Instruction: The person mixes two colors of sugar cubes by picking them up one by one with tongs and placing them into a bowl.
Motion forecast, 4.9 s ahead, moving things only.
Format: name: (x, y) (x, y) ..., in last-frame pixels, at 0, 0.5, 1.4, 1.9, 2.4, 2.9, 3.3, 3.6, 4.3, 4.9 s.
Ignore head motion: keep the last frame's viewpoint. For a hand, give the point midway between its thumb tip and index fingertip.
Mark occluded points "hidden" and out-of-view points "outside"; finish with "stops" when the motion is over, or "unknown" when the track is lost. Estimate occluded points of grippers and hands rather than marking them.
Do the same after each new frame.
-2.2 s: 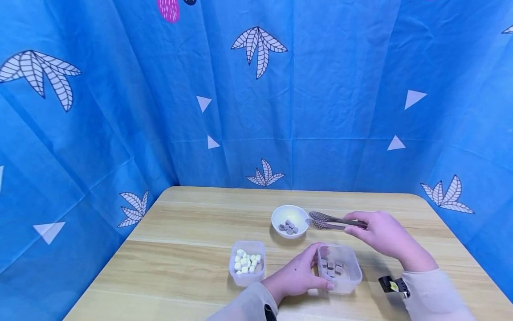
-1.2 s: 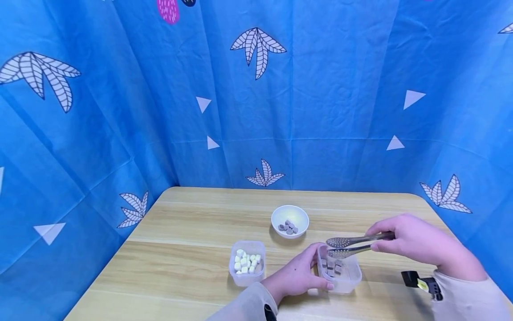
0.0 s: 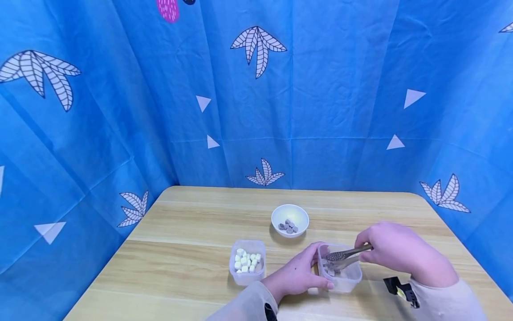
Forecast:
metal tongs: (350, 254) (354, 249) (335, 222) (329, 218) (329, 219) (332, 220) (344, 225) (355, 231) (353, 248) (348, 253)
brown sugar cube: (330, 262) (329, 256) (306, 220) (306, 215) (296, 225) stops
right hand: (356, 259) (359, 253) (341, 225) (334, 223) (333, 223) (336, 223) (347, 226) (360, 231) (358, 250) (351, 254)

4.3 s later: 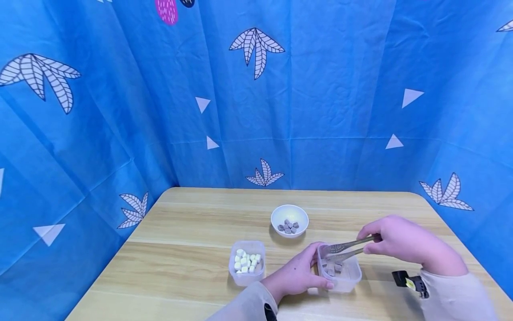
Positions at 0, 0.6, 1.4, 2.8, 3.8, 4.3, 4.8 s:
metal tongs: (352, 247) (347, 252) (355, 229) (330, 216) (355, 236) (353, 256) (349, 259)
brown sugar cube: hidden (329, 261) (323, 231) (291, 221) stops
right hand: (357, 249) (350, 254) (360, 229) (334, 221) (361, 234) (360, 259) (356, 263)

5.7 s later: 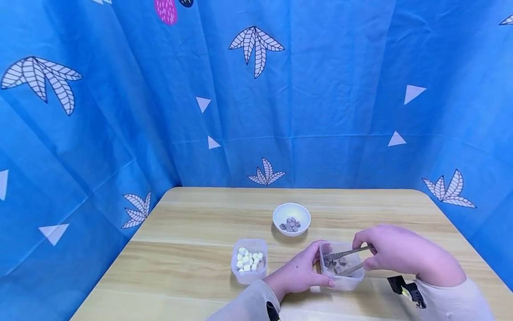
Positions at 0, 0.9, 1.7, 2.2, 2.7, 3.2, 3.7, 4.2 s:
metal tongs: (351, 258) (353, 254) (351, 254) (349, 254) (359, 243) (336, 219) (331, 217) (327, 214)
brown sugar cube: hidden hidden hidden (328, 259) (329, 248) (305, 217) (306, 214) (304, 211)
right hand: (357, 262) (358, 258) (357, 258) (357, 259) (366, 246) (343, 224) (337, 222) (333, 219)

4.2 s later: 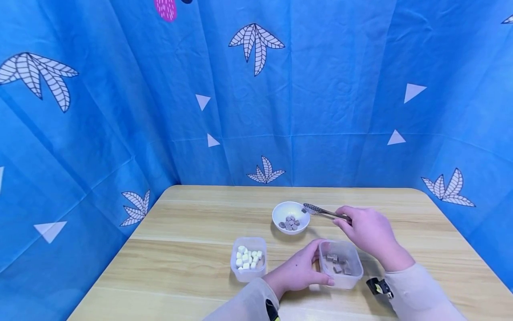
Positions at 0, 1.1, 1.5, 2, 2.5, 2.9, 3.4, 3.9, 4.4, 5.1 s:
metal tongs: (327, 213) (351, 223) (355, 243) (357, 255) (346, 255) (349, 254) (347, 257) (354, 240) (341, 212) (328, 217)
brown sugar cube: (304, 210) (299, 220) stops
brown sugar cube: hidden hidden hidden hidden hidden hidden (330, 266) (327, 243) (315, 209) (307, 215)
right hand: (333, 219) (357, 225) (361, 244) (364, 258) (353, 259) (355, 257) (353, 261) (360, 243) (349, 217) (333, 222)

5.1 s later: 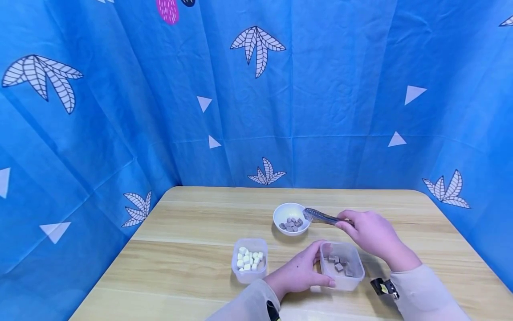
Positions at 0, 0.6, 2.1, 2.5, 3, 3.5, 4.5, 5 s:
metal tongs: (329, 218) (332, 218) (350, 249) (347, 250) (351, 246) (342, 226) (327, 218) (333, 217)
brown sugar cube: (308, 216) (297, 220) hidden hidden hidden hidden hidden hidden
brown sugar cube: (331, 259) (331, 259) hidden (330, 259) (327, 251) (315, 228) (308, 216) hidden
right hand: (334, 223) (338, 222) (355, 250) (351, 253) (356, 247) (349, 229) (334, 223) (341, 221)

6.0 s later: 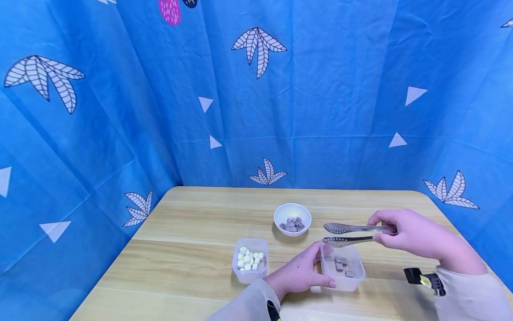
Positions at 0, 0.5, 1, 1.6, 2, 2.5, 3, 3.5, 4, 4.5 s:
metal tongs: (359, 234) (358, 251) (355, 256) (349, 258) (353, 249) (352, 227) (332, 218) (329, 219) (331, 219) (343, 215)
brown sugar cube: (337, 259) hidden hidden (333, 263) (332, 254) (322, 228) (307, 215) (307, 216) (302, 220) (302, 220)
right hand: (369, 235) (366, 251) (362, 258) (357, 259) (356, 253) (359, 231) (340, 222) (336, 223) (337, 223) (350, 219)

